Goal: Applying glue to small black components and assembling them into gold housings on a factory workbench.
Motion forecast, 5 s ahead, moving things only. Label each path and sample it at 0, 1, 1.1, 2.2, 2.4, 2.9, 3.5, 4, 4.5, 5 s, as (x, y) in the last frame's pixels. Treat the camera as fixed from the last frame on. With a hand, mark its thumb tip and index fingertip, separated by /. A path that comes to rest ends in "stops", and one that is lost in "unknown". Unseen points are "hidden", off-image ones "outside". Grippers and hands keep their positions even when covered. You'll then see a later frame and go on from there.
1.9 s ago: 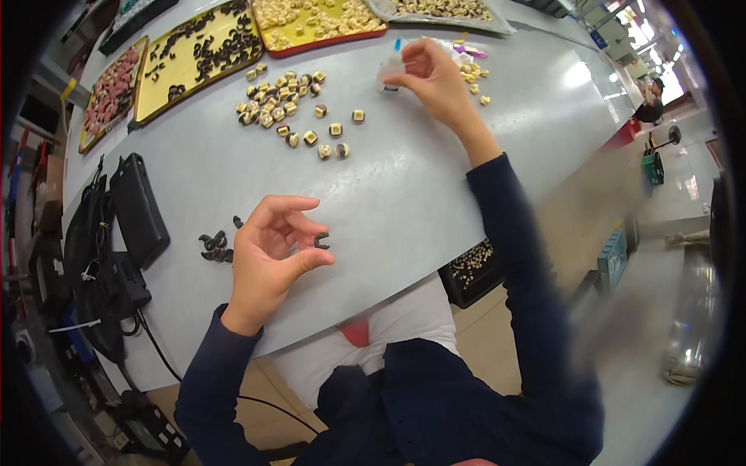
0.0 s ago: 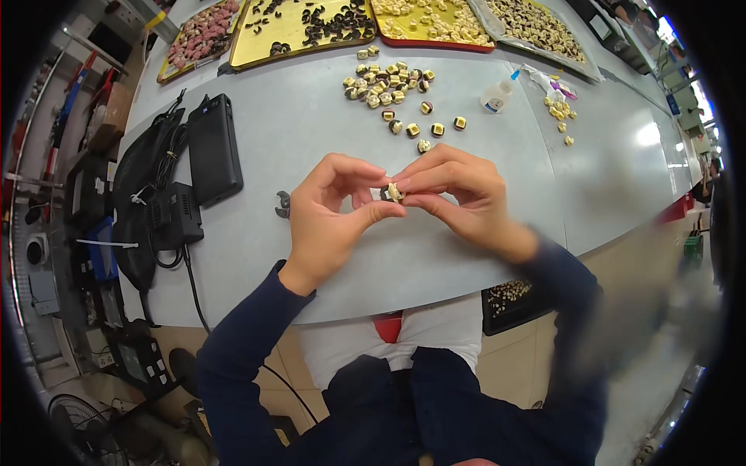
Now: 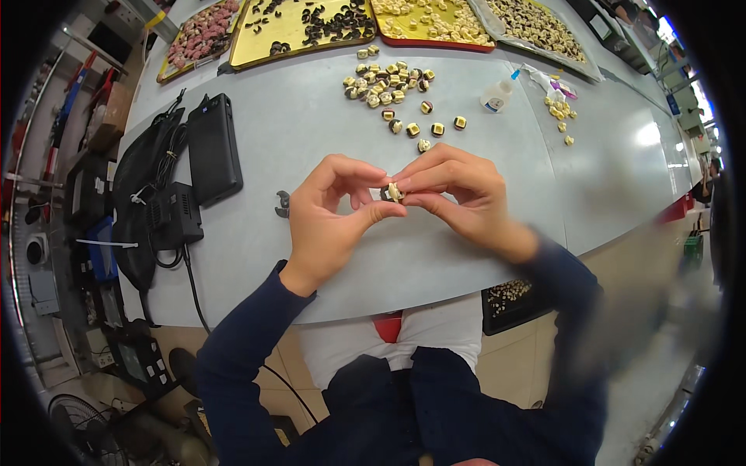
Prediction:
glue bottle with blue nozzle: (498, 96) (498, 96) (498, 96) (498, 96) (498, 92) (506, 81) (478, 133) (465, 151) stops
black C-shaped component: (386, 193) (439, 128) (439, 128) (454, 112) stops
gold housing: (395, 192) (442, 126) (443, 126) (457, 111) stops
left hand: (398, 211)/(376, 174) (325, 165)/(320, 157) (322, 173)/(316, 164) (341, 175)/(348, 164) (358, 187)/(369, 175) (394, 220)/(406, 214) (414, 240)/(404, 160) (414, 246)/(397, 157) stops
right hand: (411, 202)/(407, 186) (454, 116)/(437, 114) (454, 116)/(439, 114) (482, 96)/(510, 82) (484, 101)/(498, 87) (517, 85)/(489, 69) (507, 115)/(462, 116) (481, 139)/(450, 142) (471, 149)/(451, 151) (473, 144)/(455, 145)

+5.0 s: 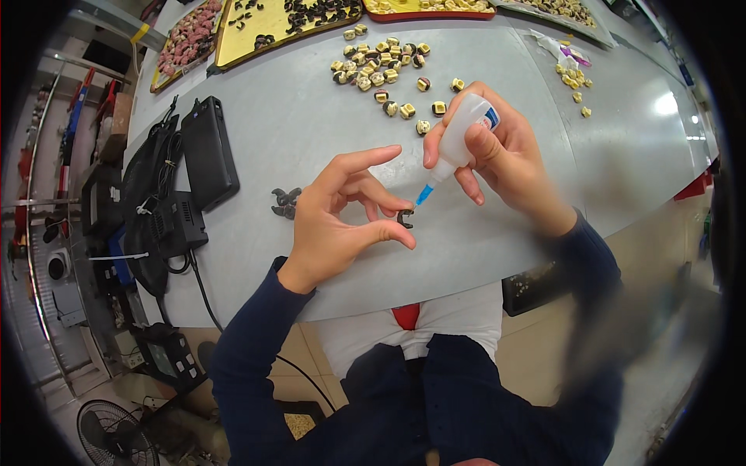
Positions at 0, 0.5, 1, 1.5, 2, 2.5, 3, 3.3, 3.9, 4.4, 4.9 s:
glue bottle with blue nozzle: (462, 134) (464, 129) (502, 54) (514, 69) stops
black C-shaped component: (404, 218) (403, 214) (384, 199) (373, 183) (368, 168) (361, 169) (370, 178) (375, 183) (394, 154) (431, 103) (427, 97)
gold housing: hidden hidden hidden hidden hidden (462, 76) (391, 170) (386, 179) (403, 154) (436, 99) (431, 93)
left hand: (416, 244)/(390, 146) (412, 237)/(391, 147) (388, 209)/(365, 141) (378, 189)/(351, 124) (373, 179)/(342, 116) (365, 181)/(334, 129) (378, 191)/(341, 149) (383, 196)/(349, 157) (373, 190)/(351, 144) (327, 229)/(322, 209) (325, 166)/(327, 154)
right hand: (472, 124)/(453, 125) (467, 122)/(456, 122) (493, 63)/(501, 51) (532, 56)/(539, 48) (558, 57)/(559, 51) (483, 78)/(461, 67) (404, 169)/(393, 155) (401, 175)/(393, 166) (410, 155)/(386, 132) (437, 110)/(421, 95) (515, 59)/(539, 48)

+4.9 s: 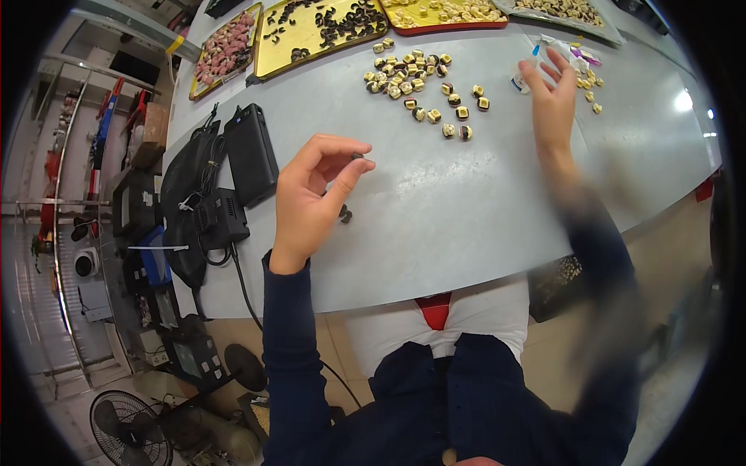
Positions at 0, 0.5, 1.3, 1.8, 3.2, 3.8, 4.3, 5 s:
glue bottle with blue nozzle: (525, 76) (517, 60) (471, 122) (465, 136) (463, 135) (471, 124) (504, 65) (520, 63)
black C-shaped component: (358, 156) (370, 157) (434, 201) (438, 205) (440, 208) (438, 207) (429, 192) (429, 193)
left hand: (362, 164)/(364, 153) (382, 163)/(382, 149) (432, 214)/(434, 167) (437, 220)/(436, 167) (445, 220)/(438, 157) (442, 221)/(423, 141) (434, 205)/(413, 136) (434, 207)/(415, 138)
right hand: (527, 64)/(548, 52) (523, 53)/(512, 38) (485, 106)/(462, 116) (466, 129)/(460, 135) (470, 126)/(458, 135) (481, 117)/(462, 121) (502, 69)/(510, 52) (571, 66)/(585, 68)

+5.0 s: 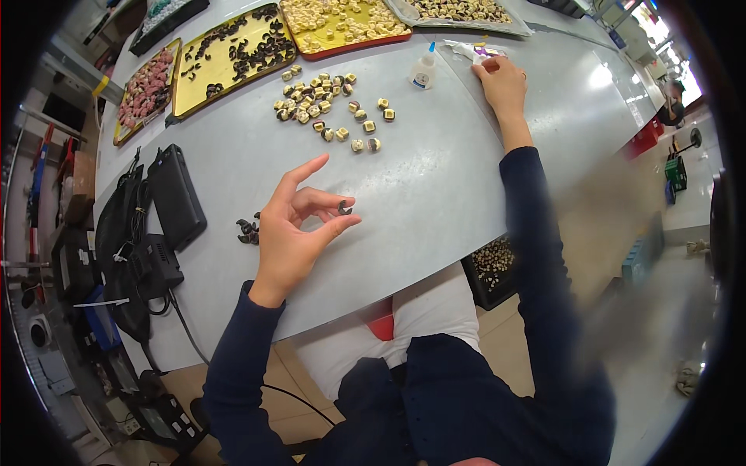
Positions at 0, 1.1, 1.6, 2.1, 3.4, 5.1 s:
black C-shaped component: (345, 209) (330, 199) (328, 196) (331, 193) hidden (348, 136)
gold housing: hidden (346, 161) (344, 179) (338, 188) (387, 92) (351, 134)
left hand: (353, 221)/(325, 158) (333, 207)/(304, 159) (332, 203)/(309, 159) (332, 200)/(311, 160) (288, 192)/(291, 169) (284, 190)/(300, 179)
right hand: (476, 66)/(490, 65) (355, 166)/(340, 157) (354, 186)/(337, 174) (348, 186)/(344, 173) (387, 94)/(375, 86) (415, 71)/(421, 59)

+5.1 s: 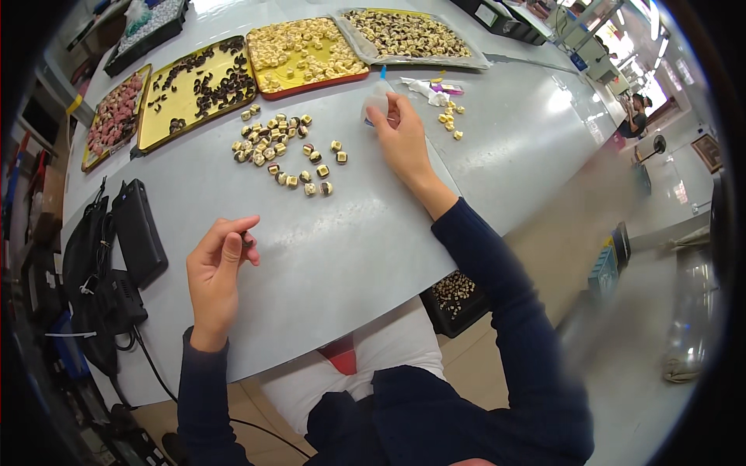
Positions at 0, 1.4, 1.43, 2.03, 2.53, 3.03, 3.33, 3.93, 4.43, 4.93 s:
glue bottle with blue nozzle: (378, 103) (330, 194) (330, 194) (329, 196) (331, 197) (331, 192) (333, 192) (382, 95) (374, 116) (374, 116)
black C-shaped component: hidden (315, 272) (315, 273) (317, 273) (317, 274) (319, 274) (318, 273) (307, 264) (299, 264) (293, 255)
left hand: (238, 235)/(254, 223) (324, 290)/(317, 267) (325, 292)/(317, 267) (325, 292)/(317, 269) (326, 294)/(318, 271) (326, 295)/(319, 270) (322, 288)/(321, 269) (316, 282)/(314, 264) (309, 275)/(303, 258) (302, 264)/(299, 248)
right hand: (369, 111)/(377, 98) (334, 180)/(318, 185) (333, 181)/(318, 186) (334, 184)/(316, 187) (341, 187)/(319, 187) (343, 187)/(321, 180) (346, 185)/(325, 178) (400, 86)/(381, 83) (385, 109)/(400, 92) (441, 96)/(448, 96)

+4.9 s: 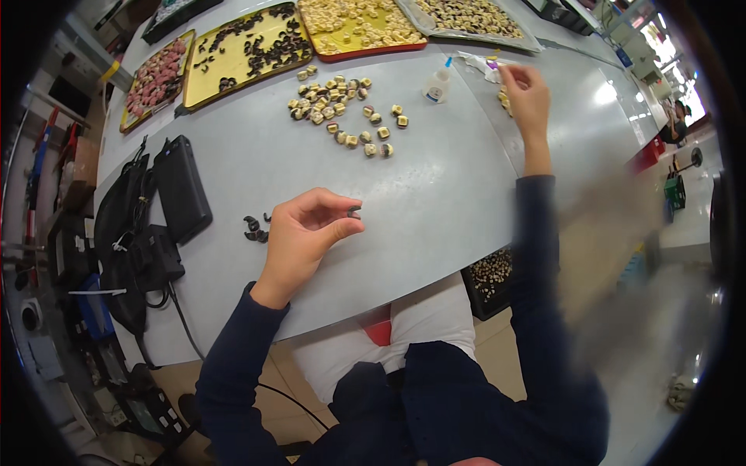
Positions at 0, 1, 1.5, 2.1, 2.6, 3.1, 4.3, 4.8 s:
glue bottle with blue nozzle: (437, 85) (437, 85) (437, 85) (437, 85) (437, 85) (441, 79) (406, 100) (403, 124)
black C-shaped component: (353, 212) (344, 202) (349, 204) (384, 134) (364, 127) stops
gold housing: hidden (354, 196) (357, 202) (389, 132) (366, 124) stops
black C-shaped component: hidden hidden hidden hidden hidden (293, 202) (297, 198) (339, 208)
left hand: (360, 223)/(357, 207) (354, 220)/(341, 193) (356, 223)/(346, 194) (272, 223)/(266, 201) (276, 216)/(276, 208) (297, 208)/(292, 178) (299, 206)/(297, 193) (337, 219)/(340, 195)
right hand: (498, 74)/(504, 74) (365, 198)/(353, 180) (365, 201)/(357, 184) (392, 133)/(375, 128) (436, 94)/(439, 71) (431, 86)/(449, 68) (409, 105)/(395, 84) (418, 112)/(388, 106)

